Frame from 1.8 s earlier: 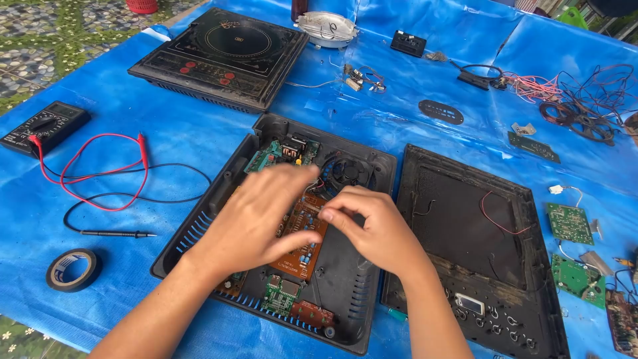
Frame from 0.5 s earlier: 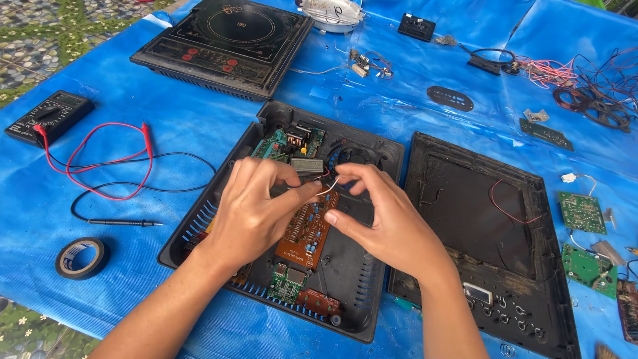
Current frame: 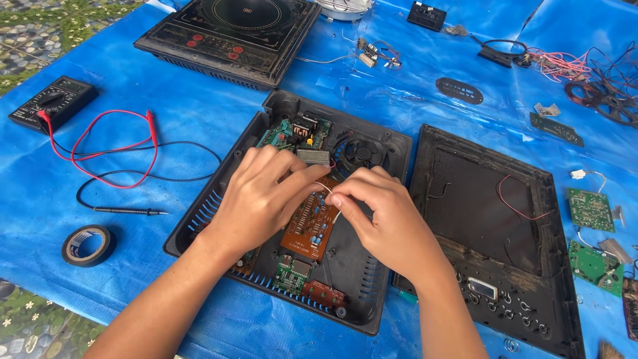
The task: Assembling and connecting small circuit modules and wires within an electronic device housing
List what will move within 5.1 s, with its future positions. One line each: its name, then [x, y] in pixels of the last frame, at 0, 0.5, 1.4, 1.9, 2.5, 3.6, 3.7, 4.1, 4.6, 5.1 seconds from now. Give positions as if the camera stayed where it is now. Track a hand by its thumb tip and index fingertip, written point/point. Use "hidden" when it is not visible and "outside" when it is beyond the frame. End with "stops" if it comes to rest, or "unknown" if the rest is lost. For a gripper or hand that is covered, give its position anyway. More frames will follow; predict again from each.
short thin white wire: [330, 193] [329, 192] [286, 202] [305, 199] [308, 203] [321, 216] [318, 206] [322, 201] [328, 194] [311, 220]
left hand: [320, 180]/[326, 176] [313, 178]/[307, 189] [273, 202]/[275, 200] [289, 192]/[288, 194] [294, 204]/[297, 194] [292, 232]/[297, 230] [293, 216]/[302, 206] [303, 198]/[302, 196] [303, 191]/[299, 190] [289, 196]/[298, 193]
right hand: [335, 197]/[325, 205] [338, 207]/[331, 209] [288, 215]/[285, 212] [310, 204]/[306, 199] [316, 204]/[312, 202] [319, 217]/[317, 226] [331, 206]/[325, 210] [320, 194]/[318, 196] [324, 192]/[325, 199] [323, 192]/[320, 196]

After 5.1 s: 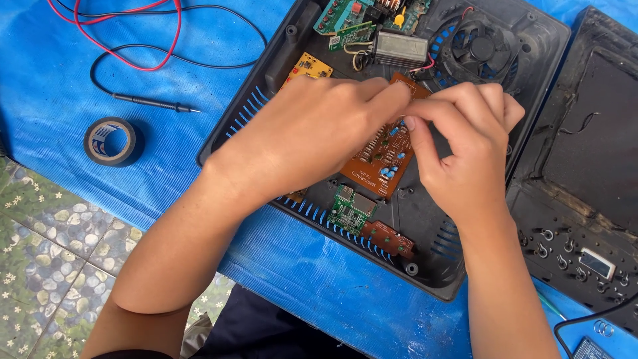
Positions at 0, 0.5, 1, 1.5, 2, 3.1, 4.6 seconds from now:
short thin white wire: [386, 152] [357, 179] [355, 184] stops
left hand: [360, 114]/[377, 110] [335, 200]/[326, 189] [340, 200]/[340, 175] [343, 195]/[341, 173] [343, 195]/[342, 174] [343, 193]/[342, 173] [342, 192]/[338, 180]
right hand: [412, 111]/[406, 117] [374, 162]/[362, 181] [367, 168]/[371, 187] [354, 180]/[359, 180] [357, 180]/[356, 182] [352, 186]/[353, 187] [355, 189]/[355, 186]

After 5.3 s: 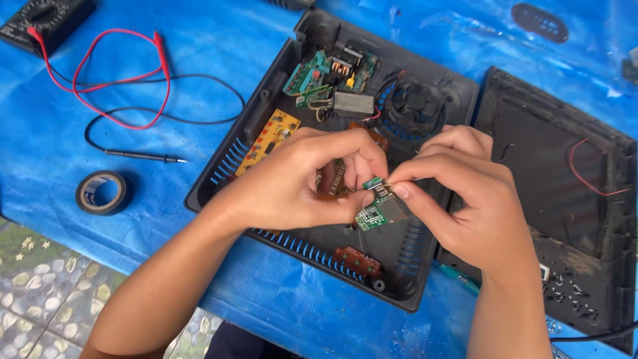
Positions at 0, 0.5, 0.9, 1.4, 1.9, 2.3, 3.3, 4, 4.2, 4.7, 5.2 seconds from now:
small green circuit board with metal slot: [381, 204] [409, 238] [407, 251] [409, 255] [408, 256] [396, 230] [384, 217] [391, 220] [391, 217] [388, 212] [383, 204]
short thin white wire: [385, 184] [421, 211] [420, 240] [407, 249] [413, 247] [421, 220] [435, 204] [434, 208] [416, 206] [413, 201] [409, 196]
left hand: [368, 196]/[379, 184] [394, 212]/[412, 198] [389, 216]/[403, 213] [394, 223]/[408, 219] [396, 226]/[415, 215] [395, 209]/[406, 194] [392, 200]/[397, 189] [395, 200]/[403, 192] [393, 196]/[398, 188] [391, 194]/[395, 189] [390, 188]/[391, 181]
right hand: [395, 184]/[394, 185] [438, 206]/[430, 207] [438, 247]/[439, 241] [421, 252]/[425, 253] [426, 251]/[426, 243] [431, 218]/[435, 212] [424, 199]/[426, 205] [425, 204]/[427, 209] [427, 204]/[424, 208] [418, 198]/[420, 203] [414, 194]/[419, 199]

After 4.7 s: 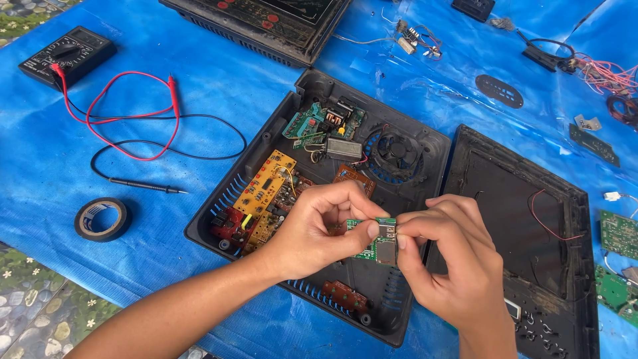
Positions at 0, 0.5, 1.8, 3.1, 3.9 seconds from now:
small green circuit board with metal slot: [376, 241] [372, 233] [368, 214] [363, 235] [367, 249]
short thin white wire: [397, 233] [393, 229] [402, 217] [417, 241] [402, 243]
left hand: [378, 227]/[381, 223] [377, 221]/[378, 216] [373, 210]/[385, 190] [382, 233]/[389, 218] [388, 249]/[393, 234]
right hand: [401, 230]/[403, 236] [397, 227]/[402, 232] [394, 215]/[398, 208] [398, 231]/[400, 235] [402, 249]/[412, 244]

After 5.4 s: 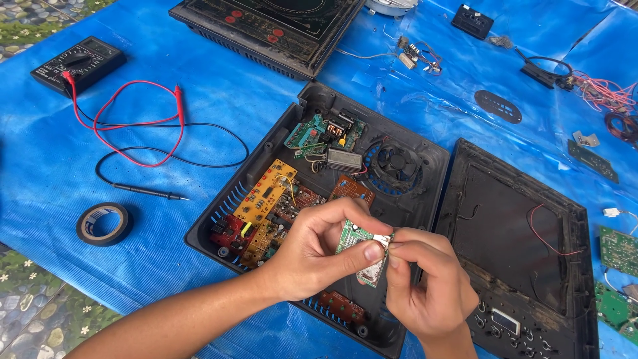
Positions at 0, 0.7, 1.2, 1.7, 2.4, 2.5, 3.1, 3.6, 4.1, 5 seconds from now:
small green circuit board with metal slot: [362, 252] [363, 237] [366, 248] [361, 231] [362, 235] [362, 235] [352, 235] hidden hidden [360, 228]
short thin white wire: [390, 249] [388, 233] [388, 244] [388, 232] [408, 242] [408, 243] [406, 248] [408, 251] [408, 250] [406, 240]
left hand: [379, 248]/[386, 232] [378, 235]/[387, 220] [385, 251]/[392, 240] [371, 228]/[381, 213] [371, 233]/[381, 218] [373, 234]/[382, 219] [376, 241]/[381, 229] [374, 250]/[386, 233] [374, 252]/[389, 239] [377, 242]/[372, 224]
right hand: [396, 256]/[401, 245] [390, 238]/[387, 234] [391, 246]/[395, 250] [393, 236]/[387, 232] [393, 235]/[390, 232] [394, 235]/[391, 234] [395, 243]/[390, 240] [389, 243]/[389, 238] [390, 240]/[389, 237] [389, 238]/[391, 233]

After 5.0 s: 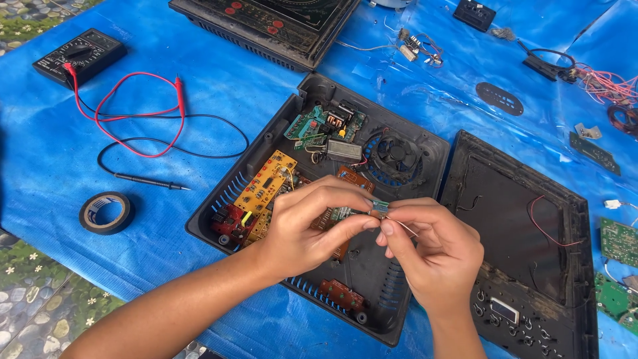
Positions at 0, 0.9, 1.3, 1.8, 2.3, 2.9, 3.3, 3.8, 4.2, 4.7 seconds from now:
small green circuit board with metal slot: [357, 211] [360, 195] [359, 192] [358, 193] [359, 191] [360, 192] [359, 193] [382, 211] [420, 282] [434, 322]
short thin white wire: [403, 224] [391, 237] [387, 236] [384, 234] [385, 233] [388, 238] [388, 235] [415, 243] [459, 309] [448, 316]
left hand: [373, 225]/[368, 207] [370, 214]/[360, 206] [367, 209]/[357, 205] [365, 209]/[357, 205] [364, 209]/[361, 204] [368, 211]/[358, 205] [361, 204]/[359, 205] [390, 242]/[392, 212] [426, 334]/[439, 266] outside/[468, 297]
right hand: [386, 224]/[388, 218] [377, 219]/[384, 219] [374, 218]/[380, 216] [370, 216]/[379, 214] [373, 217]/[379, 216] [373, 219]/[379, 214] [372, 217]/[377, 216] [397, 229]/[400, 223] [446, 301]/[441, 286] [460, 327]/[457, 314]

